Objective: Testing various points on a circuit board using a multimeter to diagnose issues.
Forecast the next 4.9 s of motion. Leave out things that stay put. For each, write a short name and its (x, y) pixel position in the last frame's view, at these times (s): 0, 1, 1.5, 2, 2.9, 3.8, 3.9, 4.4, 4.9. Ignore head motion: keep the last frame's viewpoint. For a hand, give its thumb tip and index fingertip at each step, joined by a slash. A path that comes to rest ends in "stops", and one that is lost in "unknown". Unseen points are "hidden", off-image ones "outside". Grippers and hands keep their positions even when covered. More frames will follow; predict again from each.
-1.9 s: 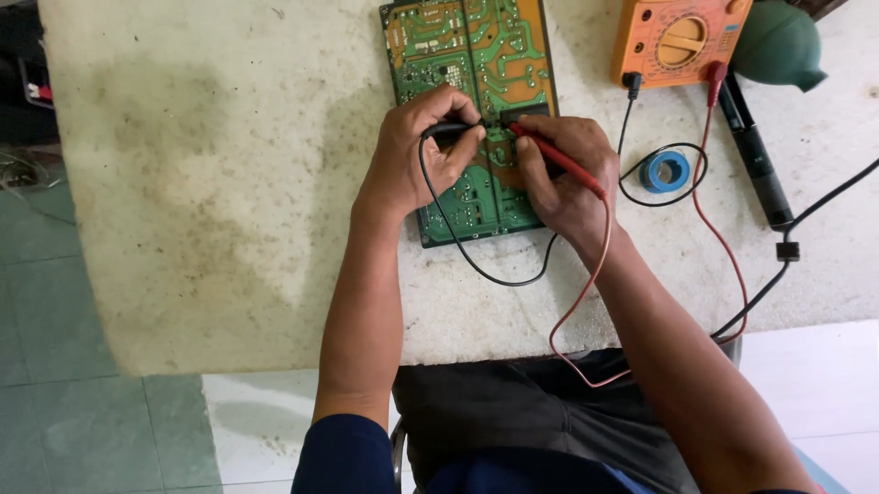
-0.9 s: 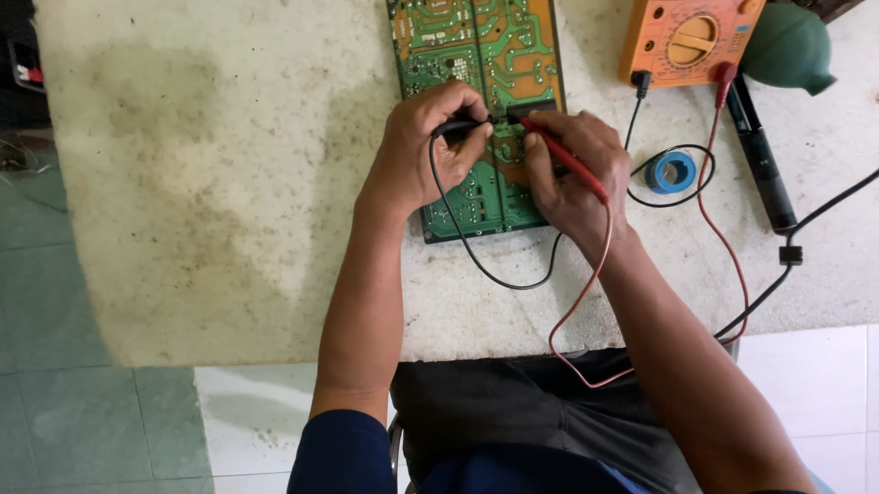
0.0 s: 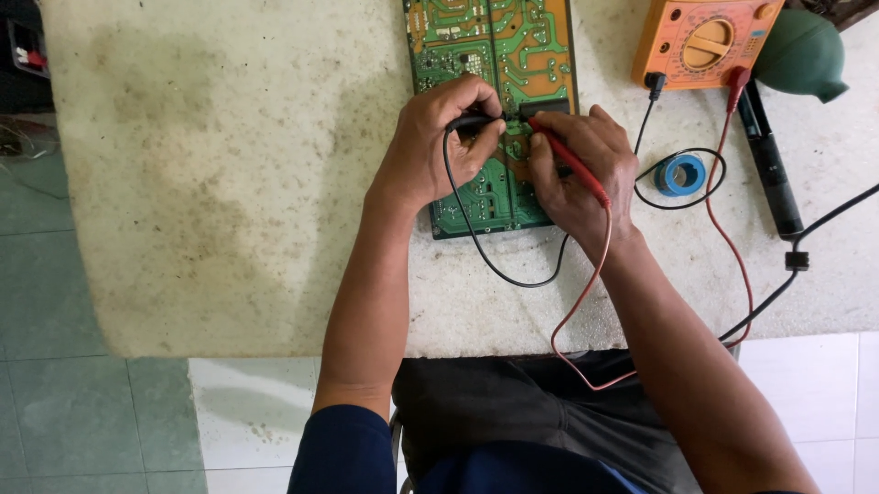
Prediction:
red multimeter probe: (571, 161) (574, 151) (575, 151) (611, 196) (581, 183) (644, 196) stops
right hand: (537, 134)/(533, 124) (540, 134)/(530, 118) (543, 136)/(532, 119) (581, 169)/(581, 154) (549, 163)/(548, 145) (608, 172)/(612, 158) (603, 174)/(610, 160) stops

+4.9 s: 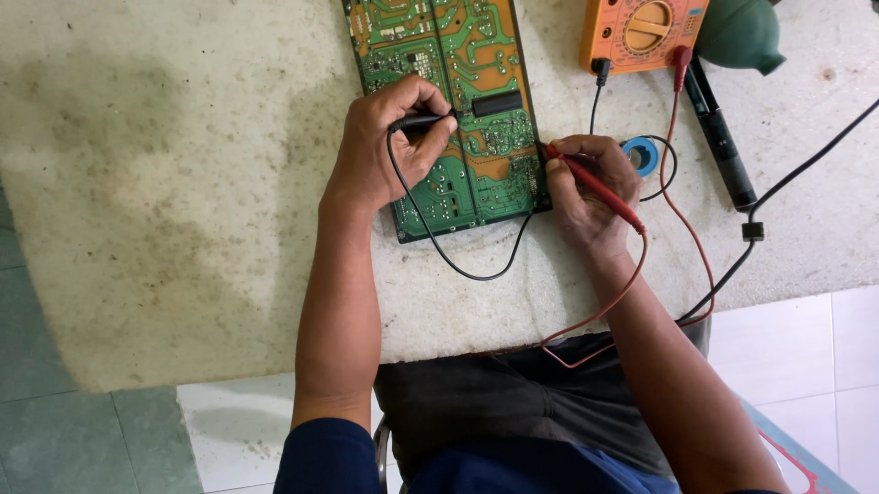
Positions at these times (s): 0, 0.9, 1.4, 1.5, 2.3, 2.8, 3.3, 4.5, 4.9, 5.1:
right hand: (558, 163)/(559, 151) (562, 167)/(562, 154) (561, 165)/(562, 154) (562, 167)/(562, 154) (548, 163)/(551, 152) (545, 157)/(550, 143) (542, 154)/(543, 139) stops

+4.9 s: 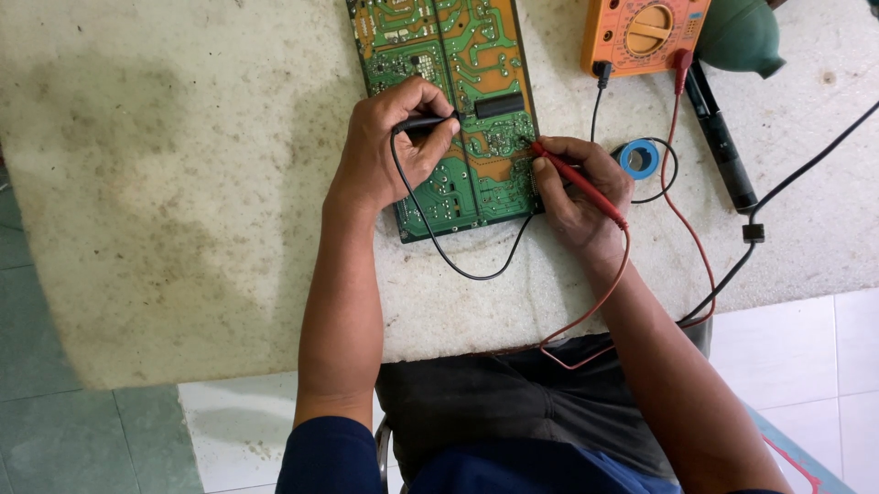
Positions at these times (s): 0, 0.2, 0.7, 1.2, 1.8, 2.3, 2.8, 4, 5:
red multimeter probe: (580, 182) (580, 183) (582, 183) (607, 197) (580, 194) (585, 194) (581, 194) stops
right hand: (541, 160)/(544, 144) (541, 161)/(542, 144) (541, 161)/(544, 146) (562, 169)/(576, 164) (530, 174)/(542, 167) (535, 173)/(545, 163) (533, 172)/(546, 163) (529, 169)/(540, 163) (527, 171)/(539, 150)

